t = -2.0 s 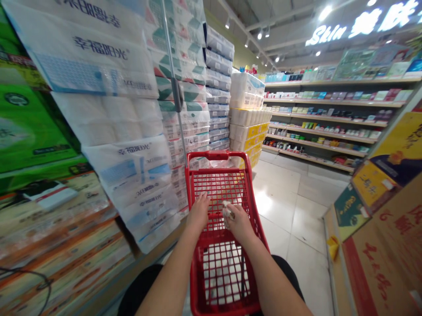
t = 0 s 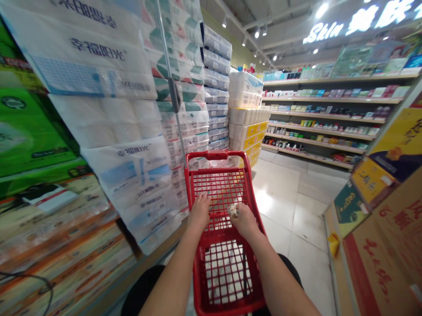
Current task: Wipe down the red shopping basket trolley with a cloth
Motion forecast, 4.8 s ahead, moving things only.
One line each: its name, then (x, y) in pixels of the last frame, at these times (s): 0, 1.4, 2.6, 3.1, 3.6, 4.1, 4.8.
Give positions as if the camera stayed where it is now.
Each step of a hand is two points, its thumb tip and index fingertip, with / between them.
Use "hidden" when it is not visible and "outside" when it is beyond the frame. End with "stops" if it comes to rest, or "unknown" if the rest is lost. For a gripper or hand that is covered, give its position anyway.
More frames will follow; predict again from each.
crumpled white cloth: (233, 211) (221, 221) (229, 210) (223, 215) (228, 212) (214, 226) (233, 209)
right hand: (231, 215)/(232, 214) (221, 222)/(219, 210) (229, 213)/(222, 206) (226, 216)/(221, 206) (227, 216)/(221, 207) (211, 232)/(209, 219) (232, 214)/(229, 209)

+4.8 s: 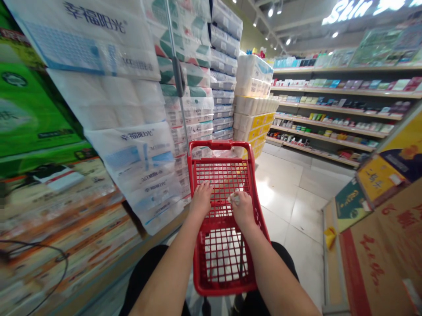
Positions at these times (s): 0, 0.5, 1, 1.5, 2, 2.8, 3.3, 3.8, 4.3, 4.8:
crumpled white cloth: (234, 199) (238, 202) (234, 206) (240, 198) (231, 200) (229, 201) (228, 197) (230, 193) (226, 200) (226, 190)
left hand: (205, 198)/(214, 188) (204, 199)/(213, 189) (204, 199)/(213, 188) (205, 198)/(214, 188) (205, 199)/(213, 188) (204, 200)/(213, 190) (204, 200)/(212, 190) (205, 207)/(211, 195) (207, 208)/(210, 197) (201, 204)/(211, 192)
right hand: (233, 203)/(230, 198) (239, 203)/(237, 200) (235, 208)/(233, 205) (238, 201)/(234, 196) (232, 203)/(227, 195) (231, 204)/(226, 193) (230, 199)/(228, 188) (227, 197)/(226, 189) (225, 200)/(224, 191) (228, 196)/(223, 186)

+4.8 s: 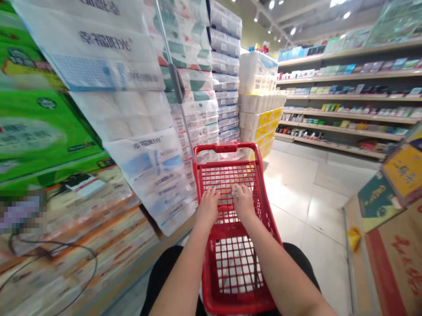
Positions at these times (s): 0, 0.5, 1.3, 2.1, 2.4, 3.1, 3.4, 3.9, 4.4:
crumpled white cloth: (235, 190) (230, 195) (226, 200) (240, 180) (239, 180) (238, 182) (237, 183) (227, 178) (225, 177)
left hand: (211, 205)/(220, 193) (211, 205)/(220, 193) (210, 205)/(220, 194) (208, 207)/(217, 195) (216, 193)/(218, 193) (214, 193)/(216, 192) (213, 194)/(216, 192) (212, 194)/(215, 190) (216, 197)/(217, 192)
right hand: (237, 196)/(232, 186) (235, 198)/(228, 187) (232, 206)/(220, 196) (239, 184)/(241, 174) (240, 185)/(239, 175) (239, 188)/(237, 177) (243, 190)/(236, 180) (230, 183)/(224, 176) (230, 184)/(224, 175)

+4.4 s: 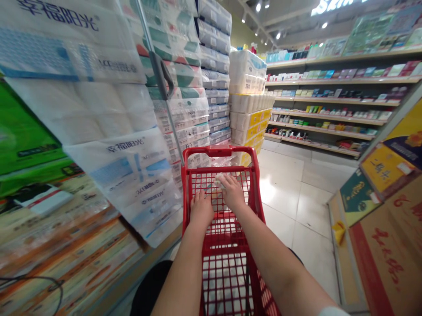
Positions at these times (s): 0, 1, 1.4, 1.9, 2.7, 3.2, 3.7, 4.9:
crumpled white cloth: (218, 182) (217, 181) (223, 171) (226, 170) (224, 172) (208, 183) (222, 177) (223, 180)
right hand: (224, 188)/(217, 179) (223, 189)/(216, 187) (228, 181)/(221, 172) (230, 180)/(222, 174) (224, 181)/(218, 174) (221, 189)/(212, 175) (227, 185)/(220, 175) (228, 187)/(221, 177)

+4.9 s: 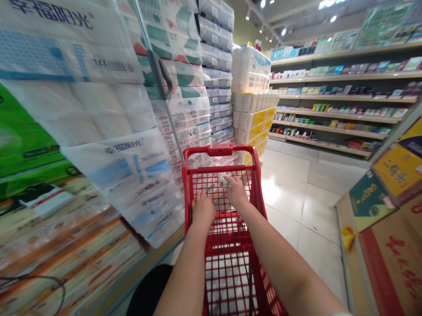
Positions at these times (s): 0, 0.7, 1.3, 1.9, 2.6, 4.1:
crumpled white cloth: (224, 182) (224, 177) (215, 187) (224, 178) (223, 173) (234, 175)
right hand: (230, 188)/(222, 178) (228, 185)/(222, 179) (224, 192)/(213, 185) (229, 188)/(221, 179) (226, 183)/(221, 173) (237, 182)/(234, 172)

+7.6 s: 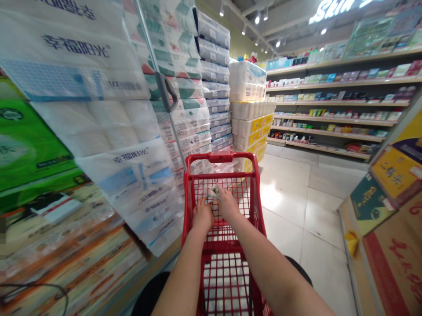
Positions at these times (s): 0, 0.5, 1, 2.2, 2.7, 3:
crumpled white cloth: (215, 191) (218, 204) (221, 177) (221, 178) (222, 175) (209, 178)
red shopping basket trolley: (224, 239) (224, 243) hidden hidden (222, 220) (222, 222)
right hand: (222, 201)/(215, 186) (221, 208)/(215, 204) (229, 187)/(219, 175) (229, 184)/(221, 176) (228, 182)/(222, 174) (212, 183)/(210, 176)

